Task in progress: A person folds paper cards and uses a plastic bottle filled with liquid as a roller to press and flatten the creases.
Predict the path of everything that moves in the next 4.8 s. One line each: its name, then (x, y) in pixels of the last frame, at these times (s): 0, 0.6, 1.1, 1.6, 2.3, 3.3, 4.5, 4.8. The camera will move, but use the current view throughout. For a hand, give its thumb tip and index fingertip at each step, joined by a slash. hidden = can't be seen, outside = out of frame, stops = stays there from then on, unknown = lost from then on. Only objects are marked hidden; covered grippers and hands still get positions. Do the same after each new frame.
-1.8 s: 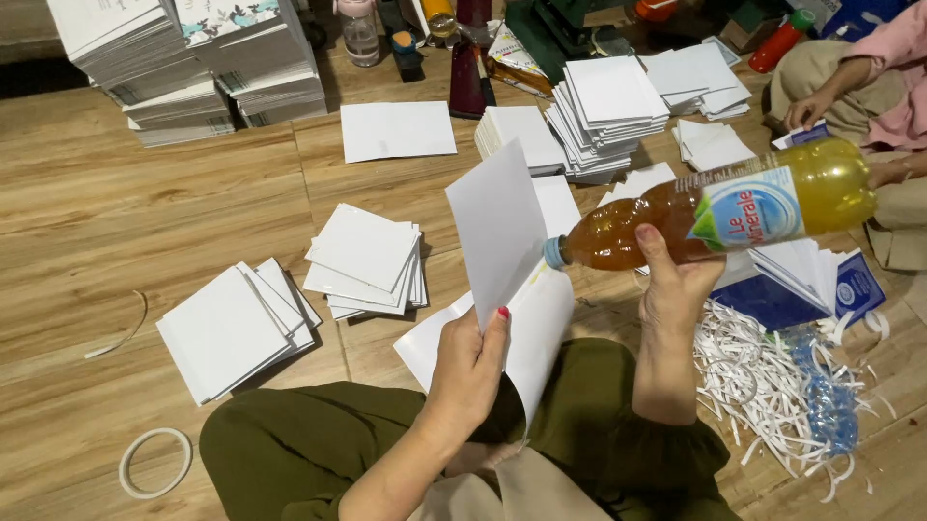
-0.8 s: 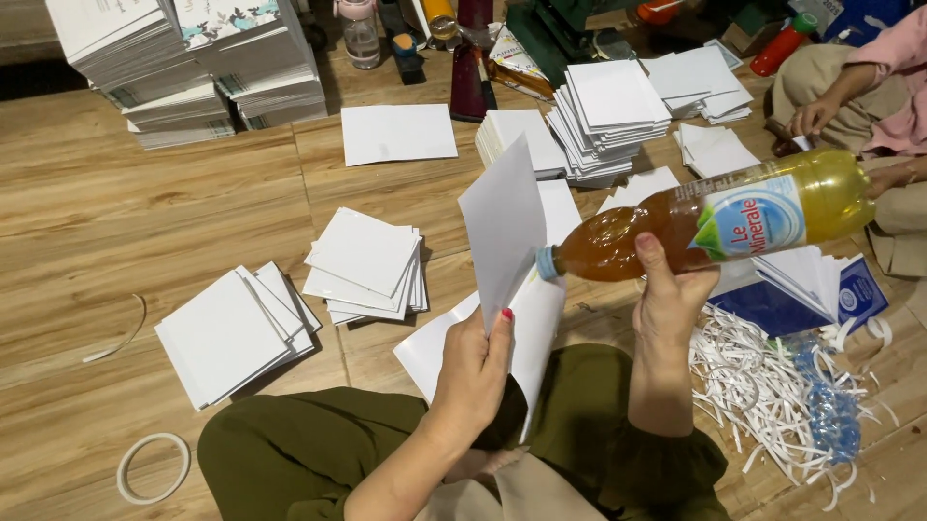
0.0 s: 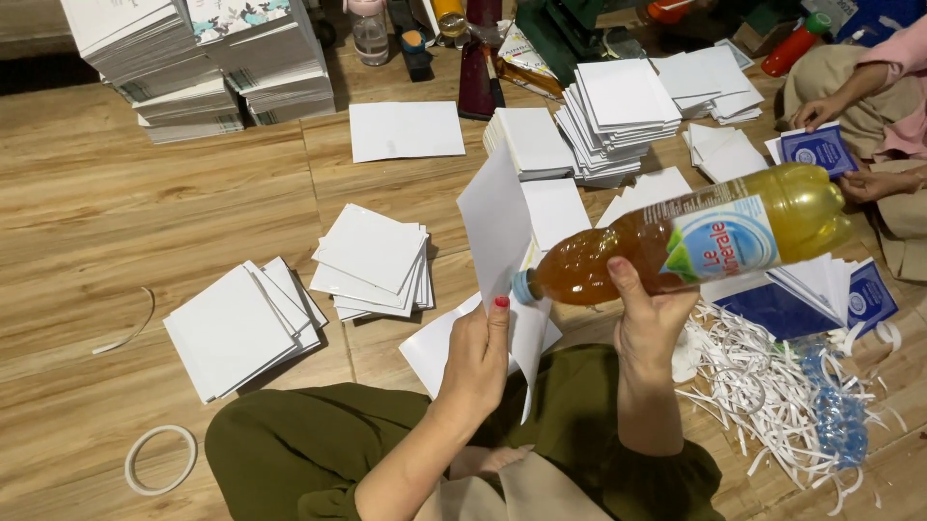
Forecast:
plastic Le Minerale bottle of amber glue: (687, 240) (680, 257) (675, 272) (680, 272) (692, 266) (736, 231) (714, 271) (668, 273)
white folded paper card: (510, 268) (503, 253) (499, 250) (495, 252) (501, 257) (519, 293) (493, 258) (487, 254)
left hand: (491, 298)/(512, 341) (463, 278)/(511, 283) (416, 284)/(512, 267) (410, 285)/(516, 272) (466, 292)/(514, 312) (490, 323)/(503, 350) (468, 295)/(490, 277) (454, 294)/(503, 284)
right hand: (610, 261)/(666, 233) (596, 281)/(669, 246) (591, 298)/(669, 260) (593, 296)/(669, 263) (603, 283)/(682, 253) (655, 245)/(727, 226) (647, 278)/(707, 261) (586, 298)/(660, 263)

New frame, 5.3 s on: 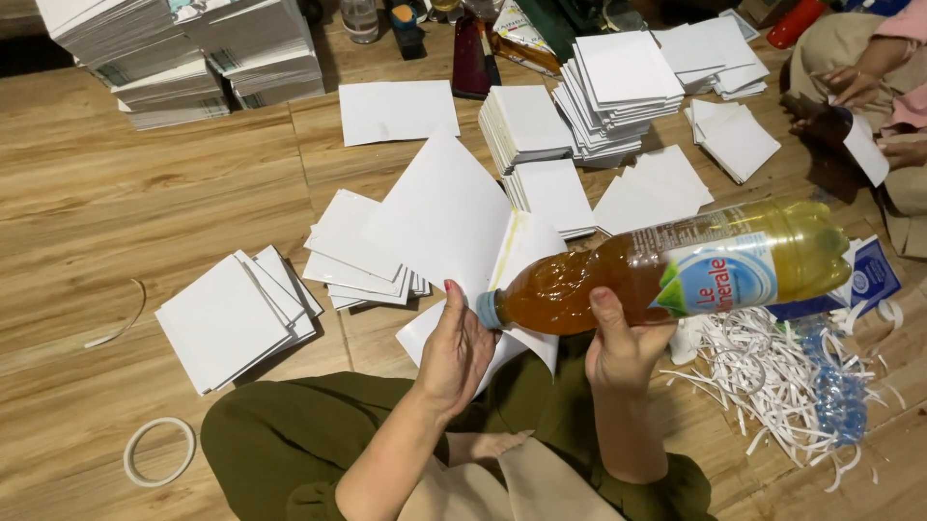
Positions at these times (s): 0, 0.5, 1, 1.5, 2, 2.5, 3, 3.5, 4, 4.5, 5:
plastic Le Minerale bottle of amber glue: (666, 269) (660, 273) (624, 284) (595, 271) (595, 267) (598, 255) (595, 258) stops
white folded paper card: (481, 249) (498, 252) (493, 236) (431, 272) (383, 274) (386, 282) (391, 277) (402, 262) (420, 263) (577, 176) (879, 82)
left hand: (440, 277)/(520, 275) (452, 277)/(507, 249) (452, 287)/(489, 261) (379, 317)/(381, 329) (326, 324)/(332, 331) (321, 331)/(331, 337) (325, 331)/(333, 335) (326, 330)/(334, 340) (336, 344)/(343, 379) (352, 351)/(394, 287) (347, 337)/(376, 295)
right hand: (593, 293)/(662, 259) (658, 274)/(655, 255) (628, 290)/(619, 265) (615, 267)/(577, 259) (612, 267)/(579, 263) (615, 259)/(582, 260) (617, 289)/(571, 276) (474, 395)/(463, 369) (509, 363)/(509, 342) (619, 306)/(635, 287) (802, 191)/(815, 191)

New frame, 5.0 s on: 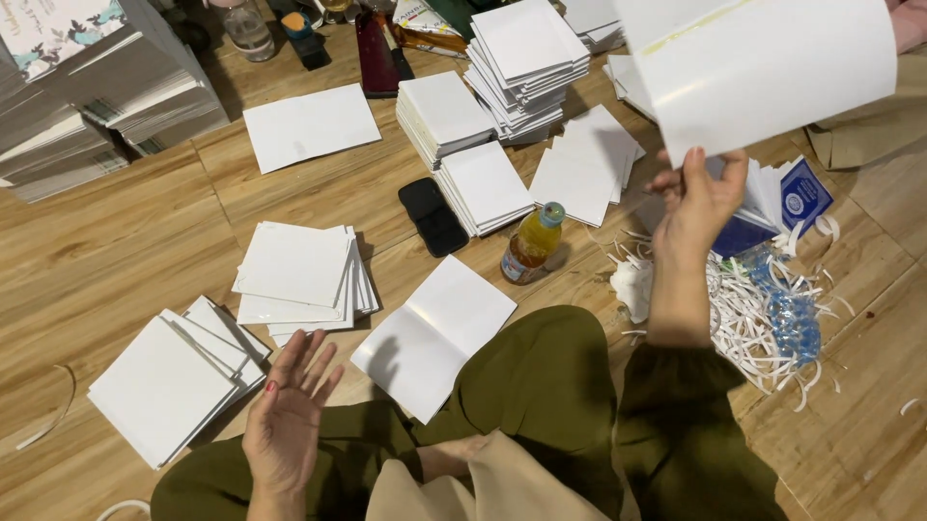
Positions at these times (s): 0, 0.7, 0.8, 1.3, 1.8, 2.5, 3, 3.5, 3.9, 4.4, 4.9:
white folded paper card: (739, 29) (606, 140) (604, 138) (600, 154) stops
white folded paper card: (433, 337) (433, 337) (433, 337) (433, 337) (433, 337) (433, 337) (426, 291) (403, 322) (393, 321) (399, 317) (401, 317)
left hand: (276, 384)/(306, 330) (287, 395)/(278, 379) (289, 394)/(280, 381) (303, 373)/(288, 357) (387, 352)/(360, 334) (396, 356)/(374, 323) (389, 339)/(380, 339) (360, 359)/(373, 345) (367, 343)/(365, 351) (368, 329)/(361, 330) (376, 333)/(366, 332)
right hand: (697, 144)/(708, 142) (612, 198)/(602, 194) (606, 197)/(601, 198) (605, 212)/(604, 212) (491, 336)/(497, 311) (485, 332)/(493, 317) (479, 320)/(493, 297) (468, 314)/(461, 314) (459, 336)/(475, 350) (467, 330)/(474, 337) (467, 331)/(478, 338)

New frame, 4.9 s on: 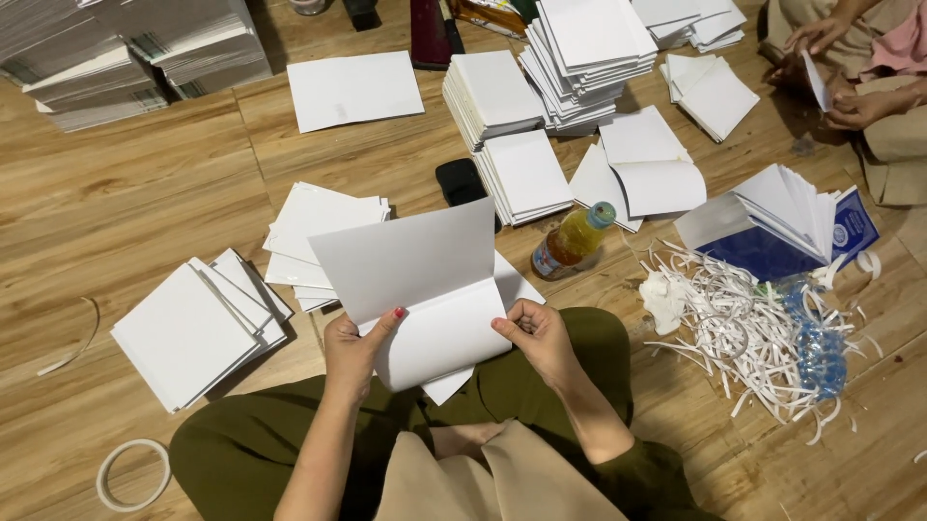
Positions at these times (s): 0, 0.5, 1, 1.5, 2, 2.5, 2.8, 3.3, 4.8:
plastic Le Minerale bottle of amber glue: (571, 242) (571, 242) (558, 226) (679, 174) (644, 177) (642, 192) (644, 192) (647, 192) (687, 185)
white folded paper card: (423, 298) (396, 302) (406, 317) (443, 261) (466, 258) (478, 274) (485, 273) (487, 276) (487, 285)
left hand: (400, 313)/(390, 310) (385, 338)/(361, 336) (384, 341)/(377, 341) (420, 313)/(440, 330) (428, 331)/(443, 336) (430, 348)/(423, 267) (434, 352)/(419, 268) (441, 350)/(417, 271) (453, 360)/(431, 268)
right hand: (493, 323)/(503, 331) (600, 257)/(524, 250) (585, 226)/(545, 225) (635, 206)/(633, 177) (601, 213)/(644, 150) (611, 217)/(655, 155) (614, 219)/(657, 158) (614, 218)/(661, 160) (626, 211)/(671, 164)

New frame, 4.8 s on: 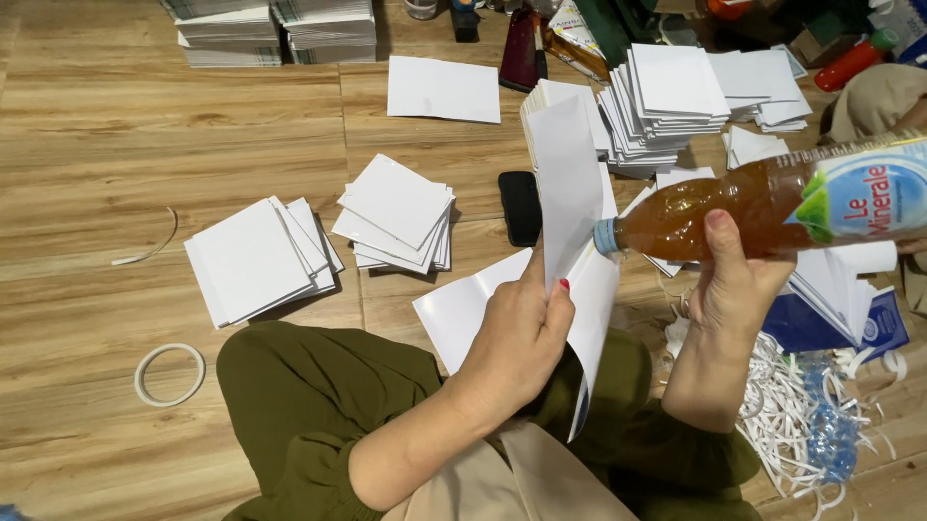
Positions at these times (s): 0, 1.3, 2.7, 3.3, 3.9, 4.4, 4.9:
plastic Le Minerale bottle of amber glue: (782, 205) (835, 218) (775, 233) (772, 249) (760, 254) (765, 256) (764, 245)
white folded paper card: (577, 258) (591, 247) (579, 252) (576, 233) (563, 226) (571, 227) (601, 268)
left hand: (556, 294)/(549, 218) (553, 295)/(567, 283) (567, 274)/(547, 223) (553, 262)/(573, 235) (519, 229)/(547, 224) (512, 231)/(556, 230) (545, 221)/(563, 253)
right hand: (717, 220)/(766, 189) (800, 218)/(794, 200) (708, 250)/(746, 222) (688, 272)/(780, 231) (666, 268)/(743, 237) (667, 271)/(745, 242) (692, 263)/(726, 236)

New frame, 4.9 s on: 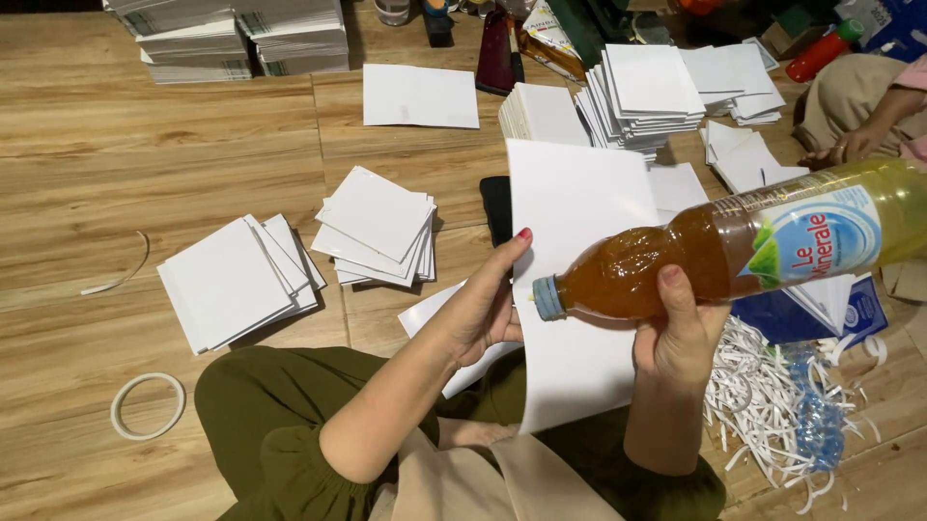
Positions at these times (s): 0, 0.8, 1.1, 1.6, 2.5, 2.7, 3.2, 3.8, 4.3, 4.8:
plastic Le Minerale bottle of amber glue: (739, 246) (724, 244) (714, 247) (738, 238) (715, 244) (729, 226) (713, 258) (736, 241) (779, 207) (759, 245)
white folded paper card: (579, 275) (513, 229) (500, 226) (493, 228) (504, 225) (510, 234) (502, 225) (520, 250) (546, 269) (504, 236)
left hand: (519, 231)/(543, 259) (524, 255)/(528, 273) (512, 253)/(531, 284) (518, 250)/(524, 264) (530, 252)/(534, 270) (541, 264)/(541, 280) (532, 258)/(535, 279) (542, 303)/(542, 297) (530, 336)/(555, 346) (493, 295)/(505, 293)
right hand: (669, 267)/(701, 238) (639, 267)/(693, 236) (626, 271)/(682, 238) (695, 254)/(711, 232) (658, 252)/(681, 238) (666, 231)/(691, 220) (650, 268)/(687, 248) (669, 242)/(696, 229) (708, 210)/(731, 196) (779, 232)/(744, 224)

